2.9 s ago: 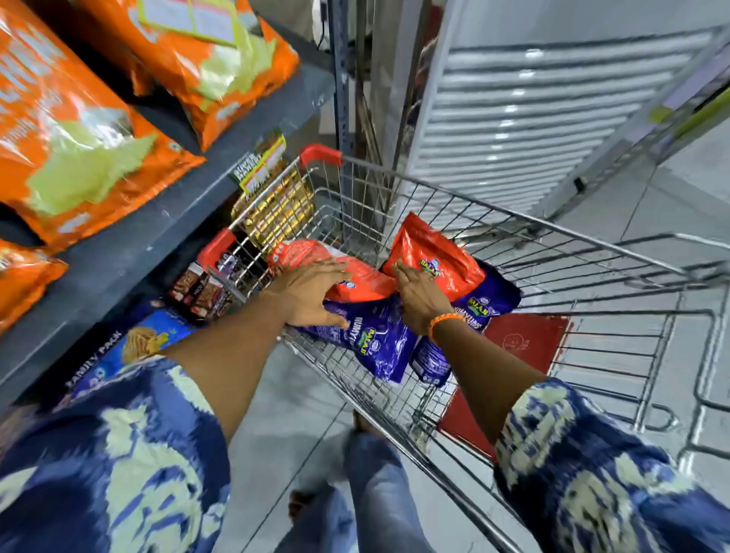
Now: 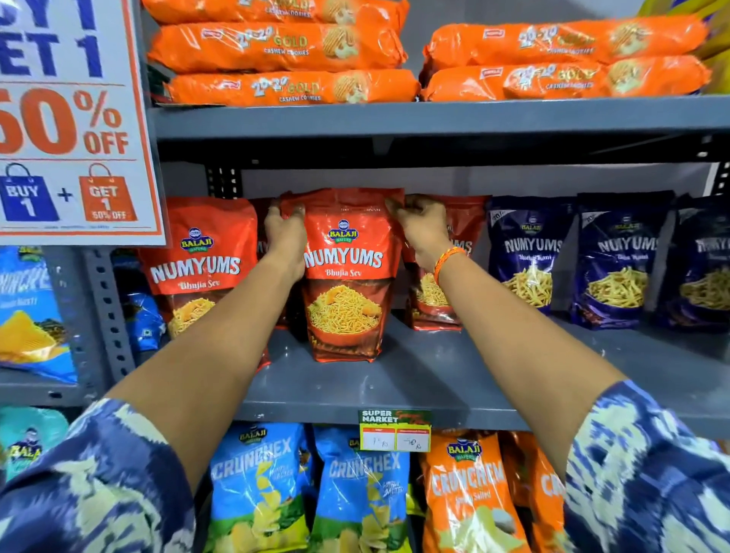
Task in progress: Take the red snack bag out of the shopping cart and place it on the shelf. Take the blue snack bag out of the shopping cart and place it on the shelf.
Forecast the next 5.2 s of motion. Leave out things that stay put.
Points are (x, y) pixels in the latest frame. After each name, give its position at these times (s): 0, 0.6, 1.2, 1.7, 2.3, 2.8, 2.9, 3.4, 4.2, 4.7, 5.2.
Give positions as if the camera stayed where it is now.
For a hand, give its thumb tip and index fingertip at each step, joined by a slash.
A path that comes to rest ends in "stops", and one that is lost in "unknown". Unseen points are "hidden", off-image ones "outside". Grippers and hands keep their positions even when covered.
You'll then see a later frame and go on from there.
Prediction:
blue Numyums snack bag: hidden hidden outside outside outside outside outside outside outside (608, 261) (603, 272)
left hand: (307, 203)/(284, 205) (416, 252)/(366, 224) outside/(710, 404) outside outside outside outside outside (676, 410)/(630, 367) (578, 334)/(544, 304) (571, 342)/(534, 307)
right hand: (386, 208)/(391, 209) (511, 257)/(523, 231) outside outside outside outside outside outside outside (622, 180)/(634, 179) (614, 201)/(640, 181)

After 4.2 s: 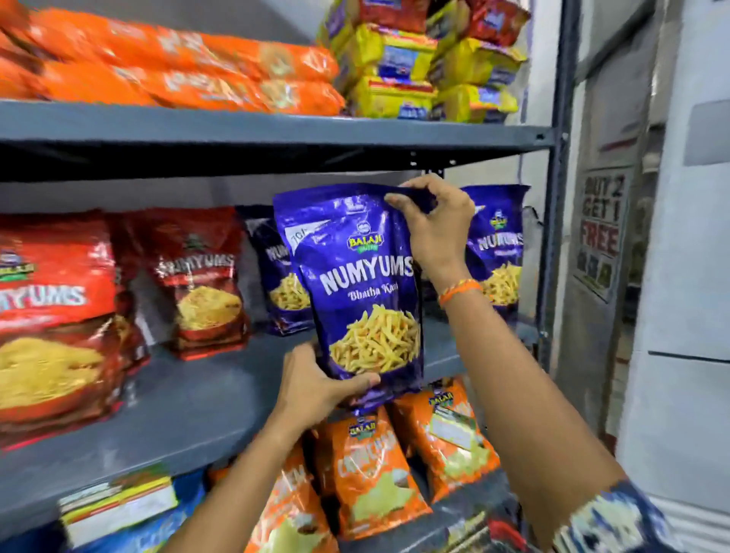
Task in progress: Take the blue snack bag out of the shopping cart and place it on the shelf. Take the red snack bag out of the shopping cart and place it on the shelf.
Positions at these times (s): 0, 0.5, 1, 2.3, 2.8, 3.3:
blue Numyums snack bag: (359, 294) (307, 263) (309, 273) hidden hidden hidden
left hand: (374, 379)/(350, 350) (325, 328)/(300, 306) (323, 336)/(295, 310) outside outside outside
right hand: (388, 197)/(398, 195) (331, 188)/(343, 186) (332, 206)/(351, 188) outside outside outside

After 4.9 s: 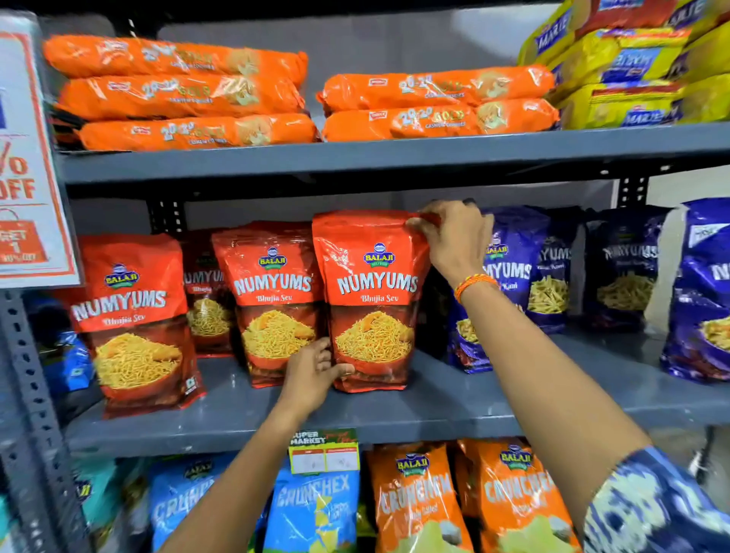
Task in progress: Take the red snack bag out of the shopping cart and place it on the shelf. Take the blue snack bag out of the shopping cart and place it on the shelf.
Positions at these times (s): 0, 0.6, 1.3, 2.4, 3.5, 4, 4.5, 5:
blue Numyums snack bag: hidden hidden hidden outside outside (665, 441) (612, 297) (612, 299)
left hand: (354, 369)/(330, 354) (361, 367)/(351, 350) outside/(590, 499) outside outside outside/(603, 457) (620, 367)/(586, 328) (606, 365)/(592, 325)
right hand: (409, 214)/(421, 208) (413, 220)/(420, 205) outside outside outside outside (694, 182)/(702, 193) (692, 246)/outside

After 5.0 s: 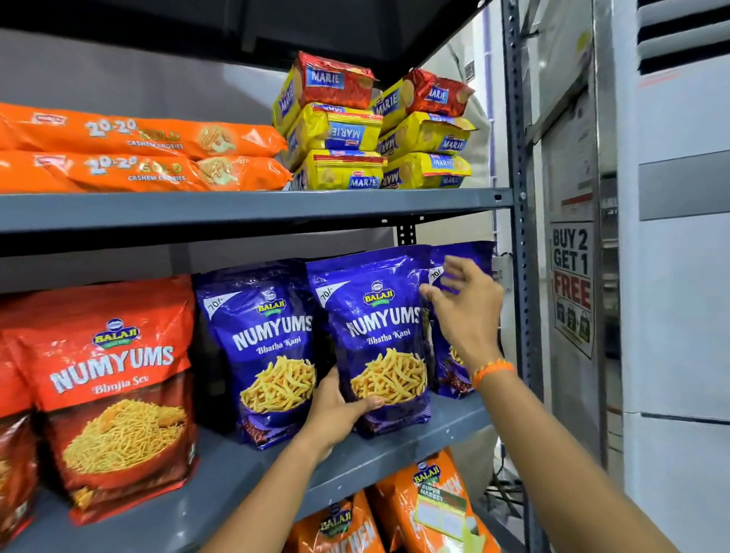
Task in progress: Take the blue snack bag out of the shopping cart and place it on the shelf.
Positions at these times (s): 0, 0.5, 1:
left hand: (382, 407)/(368, 368) (302, 419)/(233, 398) (277, 428)/(243, 408)
right hand: (420, 288)/(444, 262) (357, 411)/(422, 361) (368, 406)/(420, 360)

